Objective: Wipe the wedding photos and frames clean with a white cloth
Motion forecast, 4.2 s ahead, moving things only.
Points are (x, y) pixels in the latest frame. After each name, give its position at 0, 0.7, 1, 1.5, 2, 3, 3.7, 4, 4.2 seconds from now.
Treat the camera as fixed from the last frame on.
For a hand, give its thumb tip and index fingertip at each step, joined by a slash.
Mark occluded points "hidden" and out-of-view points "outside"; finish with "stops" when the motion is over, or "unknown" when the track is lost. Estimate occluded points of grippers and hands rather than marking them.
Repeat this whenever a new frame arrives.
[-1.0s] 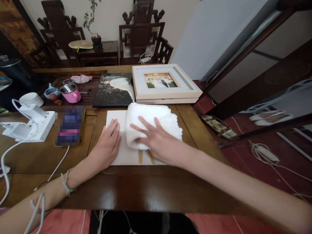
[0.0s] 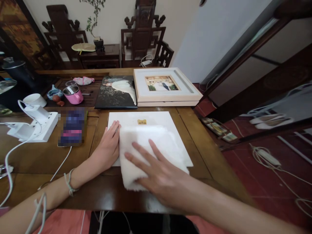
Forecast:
white fluffy cloth: (150, 156) (132, 136) (153, 158) (125, 116) (170, 121) (175, 136) (167, 114) (184, 155) (188, 159)
left hand: (118, 141)/(124, 126) (107, 124)/(110, 116) (118, 133)/(119, 122) (122, 137)/(126, 127) (120, 138)/(122, 126) stops
right hand: (144, 179)/(137, 180) (126, 157)/(115, 153) (148, 184)/(133, 180) (122, 122)/(110, 123) (179, 133)/(158, 130) (192, 150)/(172, 146) (174, 122)/(160, 121) (212, 170)/(184, 167) (222, 171)/(195, 173)

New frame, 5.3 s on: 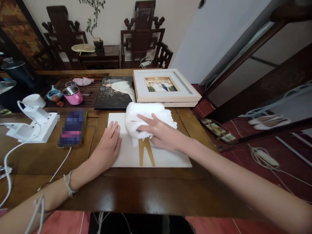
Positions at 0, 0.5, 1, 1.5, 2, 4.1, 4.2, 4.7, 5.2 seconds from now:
white fluffy cloth: (149, 120) (159, 170) (145, 122) (152, 159) (139, 145) (164, 114) (164, 114) (184, 163) (158, 129)
left hand: (121, 139)/(123, 126) (120, 139)/(122, 126) (118, 139)/(122, 126) (117, 141)/(121, 127) (116, 129)/(111, 116) (121, 140)/(123, 126) stops
right hand: (155, 136)/(135, 132) (162, 203)/(141, 200) (145, 139)/(128, 134) (150, 183)/(136, 182) (136, 170)/(125, 169) (174, 119)/(158, 118) (173, 118)/(158, 117) (211, 173)/(186, 175) (159, 153)/(140, 147)

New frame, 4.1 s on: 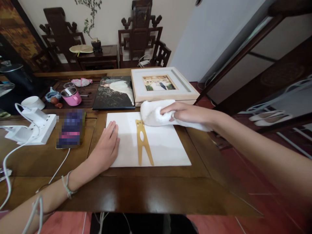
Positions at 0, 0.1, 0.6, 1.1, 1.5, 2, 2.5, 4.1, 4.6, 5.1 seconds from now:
white fluffy cloth: (162, 113) (161, 113) (182, 161) (156, 128) (158, 155) (147, 144) (143, 123) (169, 127) (173, 138) (177, 150)
right hand: (171, 117)/(156, 117) (171, 117)/(155, 116) (209, 170)/(184, 174) (157, 152)/(138, 146) (164, 178)/(143, 176) (140, 166)/(131, 164) (143, 141)/(128, 136) (182, 137)/(162, 132) unknown

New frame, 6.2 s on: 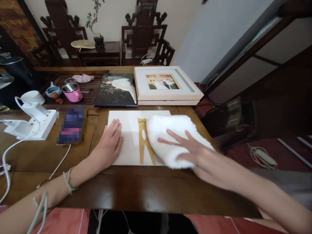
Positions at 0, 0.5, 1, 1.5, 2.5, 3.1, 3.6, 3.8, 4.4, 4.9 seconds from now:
white fluffy cloth: (175, 140) (176, 138) (169, 128) (162, 164) (155, 149) (141, 158) (135, 117) (127, 115) (183, 151) (164, 112)
left hand: (122, 138)/(124, 126) (122, 138)/(124, 125) (122, 138)/(124, 126) (122, 139)/(125, 125) (120, 137)/(124, 126) (114, 127)/(112, 112) (122, 137)/(125, 125) stops
right hand: (198, 164)/(174, 166) (195, 161)/(173, 163) (181, 146)/(157, 140) (166, 192)/(150, 196) (161, 172)/(139, 173) (137, 190)/(128, 190) (139, 126)/(124, 130) (126, 121)/(119, 128) (206, 166)/(183, 164) (177, 121)/(160, 119)

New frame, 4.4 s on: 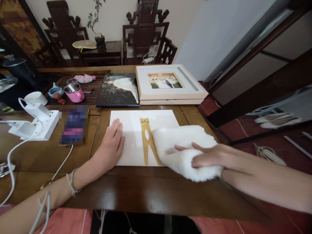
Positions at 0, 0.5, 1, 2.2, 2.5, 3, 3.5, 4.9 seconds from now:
white fluffy cloth: (187, 151) (167, 111) (191, 166) (151, 115) (154, 141) (149, 124) (150, 162) (178, 138)
left hand: (124, 138)/(126, 125) (124, 138)/(126, 126) (124, 138)/(126, 126) (124, 138)/(125, 125) (121, 138)/(125, 126) (120, 136)/(124, 124) (119, 128)/(119, 120) (124, 138)/(126, 125)
right hand: (212, 167)/(188, 165) (180, 120)/(163, 119) (224, 187)/(195, 187) (151, 131)/(133, 126) (156, 166)/(135, 162) (145, 147)/(131, 140) (157, 189)/(141, 188) (204, 151)/(184, 151)

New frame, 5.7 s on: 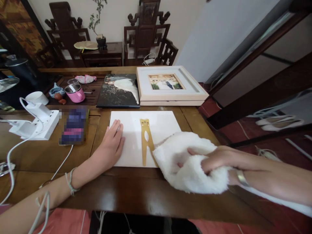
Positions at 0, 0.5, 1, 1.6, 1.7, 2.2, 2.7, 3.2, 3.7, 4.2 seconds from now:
white fluffy cloth: (189, 162) (158, 124) (157, 132) (154, 165) (164, 150) (187, 128) (189, 134) (188, 133) (186, 127) (192, 128)
left hand: (123, 139)/(126, 127) (123, 138)/(125, 126) (122, 138)/(126, 126) (117, 127)/(116, 117) (120, 132)/(119, 120) (121, 137)/(115, 121) (118, 129)/(113, 117) (110, 124)/(107, 117) (112, 128)/(109, 119) (114, 131)/(107, 119)
right hand: (215, 170)/(200, 173) (154, 146)/(136, 140) (158, 154)/(138, 149) (162, 193)/(147, 195) (177, 178)/(161, 180) (183, 149)/(170, 143) (189, 159)/(172, 155) (183, 157)/(167, 149) (182, 149)/(166, 138) (185, 148)/(170, 138)

